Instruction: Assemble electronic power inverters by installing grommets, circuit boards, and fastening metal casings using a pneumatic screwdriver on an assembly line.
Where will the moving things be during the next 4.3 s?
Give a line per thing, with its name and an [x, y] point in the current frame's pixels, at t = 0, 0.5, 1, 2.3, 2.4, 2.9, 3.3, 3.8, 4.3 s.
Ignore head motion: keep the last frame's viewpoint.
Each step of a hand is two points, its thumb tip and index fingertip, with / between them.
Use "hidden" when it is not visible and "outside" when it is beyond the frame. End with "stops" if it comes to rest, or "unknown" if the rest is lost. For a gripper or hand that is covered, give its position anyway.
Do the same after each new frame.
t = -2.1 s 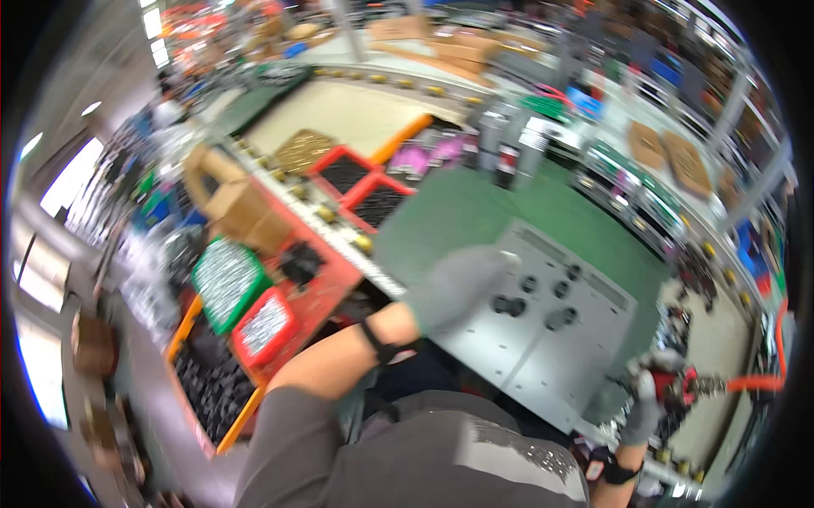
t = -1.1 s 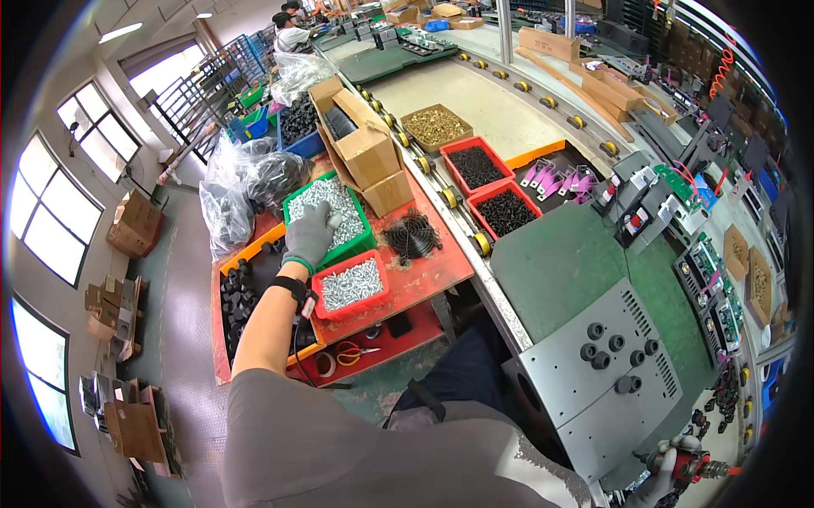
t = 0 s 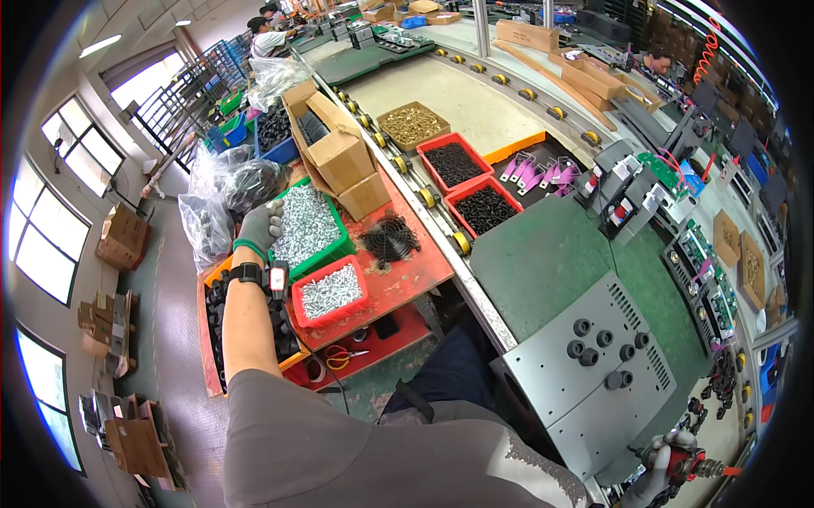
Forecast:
red pneumatic screwdriver: [678, 465] [677, 444] hidden outside outside outside outside [631, 503] outside
handful of silver screws: [276, 221] [476, 266] [627, 418] hidden hidden hidden hidden hidden [601, 440]
black rubber grommet: [625, 378] [625, 378] [625, 378] [627, 380] [628, 381] [586, 471] [591, 473] [597, 475] [605, 478]
left hand: [274, 203]/[282, 199] [475, 226]/[490, 243] [644, 404]/[632, 421] [621, 381]/[626, 365] [619, 383]/[624, 366] [573, 480]/[586, 465] [566, 477]/[578, 465] [574, 475]/[589, 464] [628, 432]/[615, 450]
right hand: [664, 448]/[684, 436] [657, 435]/[676, 421] [678, 507]/[698, 488] outside/[665, 502] outside/[664, 504] outside/[628, 502] [599, 489]/[615, 484] [604, 490]/[619, 483] [640, 496]/[667, 474]

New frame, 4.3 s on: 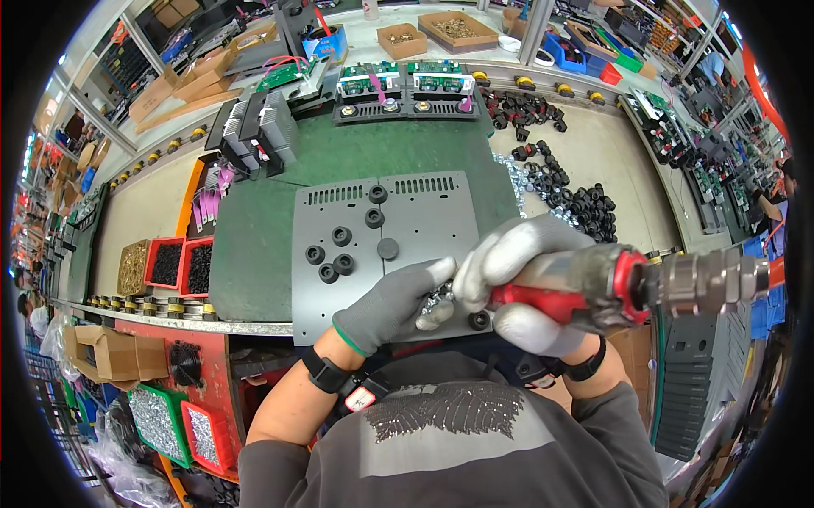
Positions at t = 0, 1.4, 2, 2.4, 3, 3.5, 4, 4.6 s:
red pneumatic screwdriver: [582, 287] [545, 278] [557, 273] [559, 292] [532, 310] [463, 326] [419, 316] [406, 305]
handful of silver screws: [436, 298] [427, 282] [427, 279] [410, 282] hidden hidden hidden hidden
black rubber grommet: [388, 249] [388, 249] [388, 249] [388, 249] [401, 323] hidden hidden hidden
left hand: [449, 264]/[464, 286] [434, 241]/[446, 262] [429, 237]/[438, 258] [416, 245]/[429, 254] [399, 316]/[387, 304] [410, 343]/[397, 325] [408, 341]/[394, 331] [403, 333]/[390, 329]
right hand: [488, 329]/[489, 273] [449, 302]/[456, 264] [458, 294]/[471, 250] [464, 309]/[466, 273] [443, 349]/[438, 312] [404, 361]/[386, 338] [379, 355]/[373, 334] [374, 355]/[359, 329]

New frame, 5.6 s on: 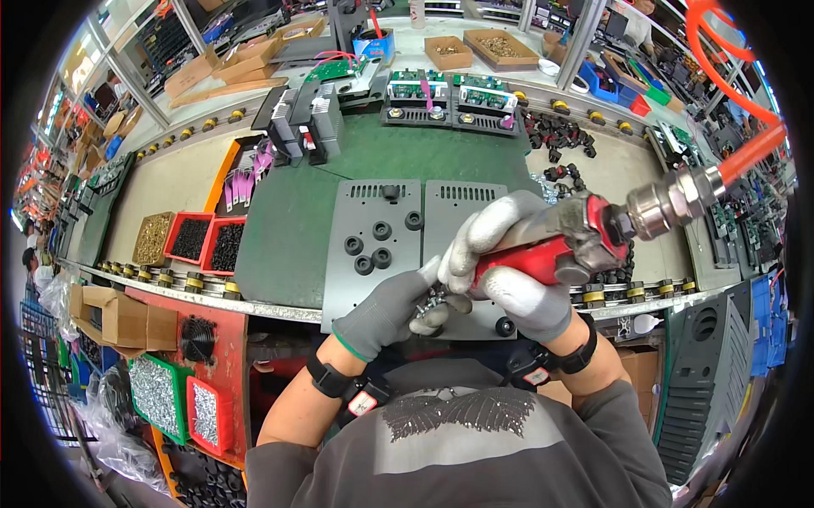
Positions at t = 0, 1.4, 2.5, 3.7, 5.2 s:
red pneumatic screwdriver: [560, 244] [577, 268] [425, 309] [446, 266] [543, 230]
handful of silver screws: [431, 300] hidden hidden hidden [408, 285]
black rubber grommet: [382, 258] [381, 257] hidden hidden [405, 327]
left hand: [436, 266]/[463, 285] [401, 256]/[386, 250] [405, 336]/[390, 330] [393, 311]/[392, 312] [407, 250]/[433, 268]
right hand: [484, 278]/[482, 237] [494, 299]/[497, 250] [381, 349]/[372, 325] [391, 319]/[382, 295] [459, 261]/[456, 225]

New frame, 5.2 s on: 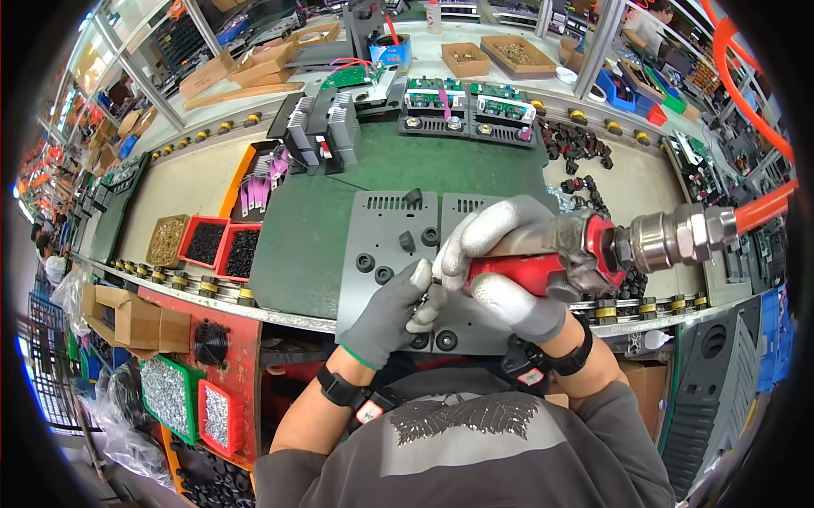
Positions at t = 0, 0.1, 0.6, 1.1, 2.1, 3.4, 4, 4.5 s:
red pneumatic screwdriver: [560, 259] [560, 269] [509, 277] [459, 278] [339, 297] [600, 233] [603, 228] [619, 181]
handful of silver screws: [424, 300] hidden hidden hidden hidden [443, 289] [460, 268] hidden
black rubber grommet: [384, 274] [384, 274] [351, 289] [314, 307] hidden [365, 324] hidden hidden
black rubber grommet: [413, 198] [413, 198] [413, 198] [413, 198] [413, 198] [413, 198] [413, 198] [492, 213]
left hand: [424, 266]/[449, 283] [428, 273]/[443, 284] [411, 267]/[407, 243] [332, 315]/[317, 290] [372, 347]/[356, 328] [440, 243]/[466, 280] [465, 215]/[479, 254] [482, 220]/[475, 209]
right hand: [476, 288]/[475, 252] [469, 292]/[469, 255] [462, 289]/[472, 240] [380, 333]/[369, 293] [313, 341]/[301, 325] [518, 258]/[529, 221] [531, 244]/[540, 214] [566, 185]/[577, 160]

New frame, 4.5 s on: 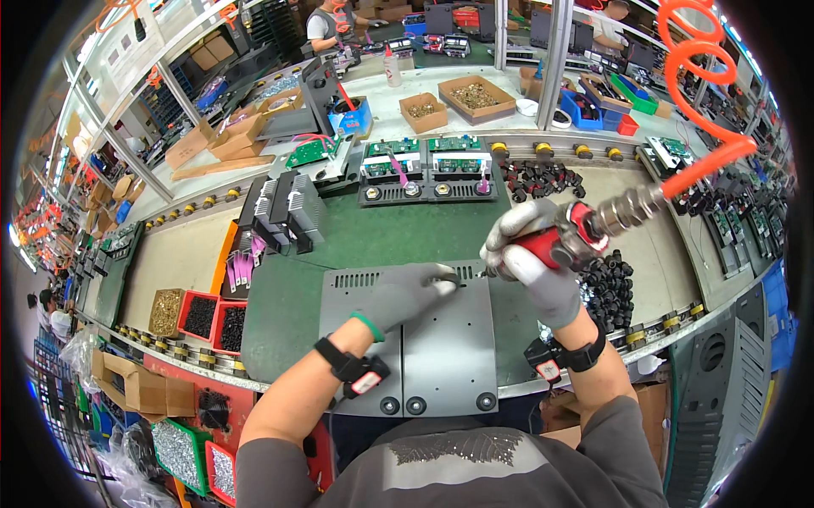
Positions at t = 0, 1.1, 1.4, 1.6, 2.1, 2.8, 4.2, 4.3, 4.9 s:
red pneumatic screwdriver: [560, 243] [483, 212] [519, 205] [539, 238] [538, 278] [532, 299] [502, 283] [502, 276] [427, 221]
handful of silver screws: hidden hidden [420, 302] [425, 314] [420, 339] [413, 344] hidden hidden hidden
black rubber grommet: [450, 279] [473, 269] [479, 267] hidden hidden hidden hidden hidden hidden
black rubber grommet: [393, 309] [393, 309] [393, 309] [393, 309] [393, 309] [393, 309] [393, 308] [394, 308] [416, 281]
left hand: [443, 285]/[437, 274] [474, 284]/[468, 272] [431, 278]/[440, 270] [430, 287]/[446, 285] [423, 300]/[446, 309] [417, 306]/[440, 313] [403, 314]/[391, 302] [404, 312]/[391, 301] [418, 290]/[408, 278]
right hand: [501, 258]/[509, 231] [455, 238]/[456, 226] [471, 230]/[474, 210] [477, 269]/[476, 235] [462, 308]/[469, 281] [451, 324]/[455, 302] [437, 310]/[437, 281] [436, 305]/[436, 278] [390, 245]/[391, 231]

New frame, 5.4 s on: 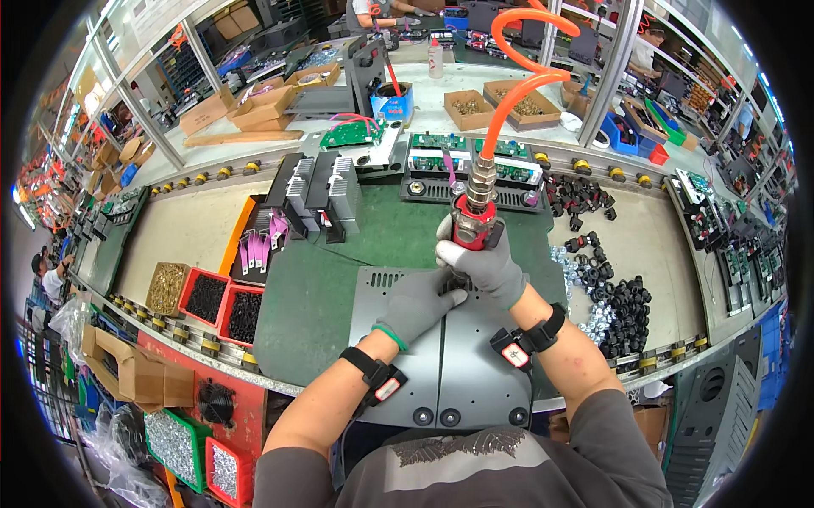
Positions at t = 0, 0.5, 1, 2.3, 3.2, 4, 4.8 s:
red pneumatic screwdriver: [473, 224] [555, 260] [563, 306] [480, 242] [421, 225] [533, 300] [482, 319]
handful of silver screws: hidden [423, 320] [431, 340] hidden hidden [414, 345] hidden
left hand: [462, 295]/[452, 280] [433, 295]/[447, 289] [438, 308]/[458, 314] [430, 304]/[421, 282] [438, 293]/[420, 281] [417, 312]/[437, 317] [397, 303]/[416, 319]
right hand: [440, 249]/[441, 236] [484, 298]/[482, 264] [482, 337]/[488, 305] [432, 268]/[433, 243] [395, 253]/[396, 235] [456, 329]/[457, 305] [410, 352]/[402, 320]

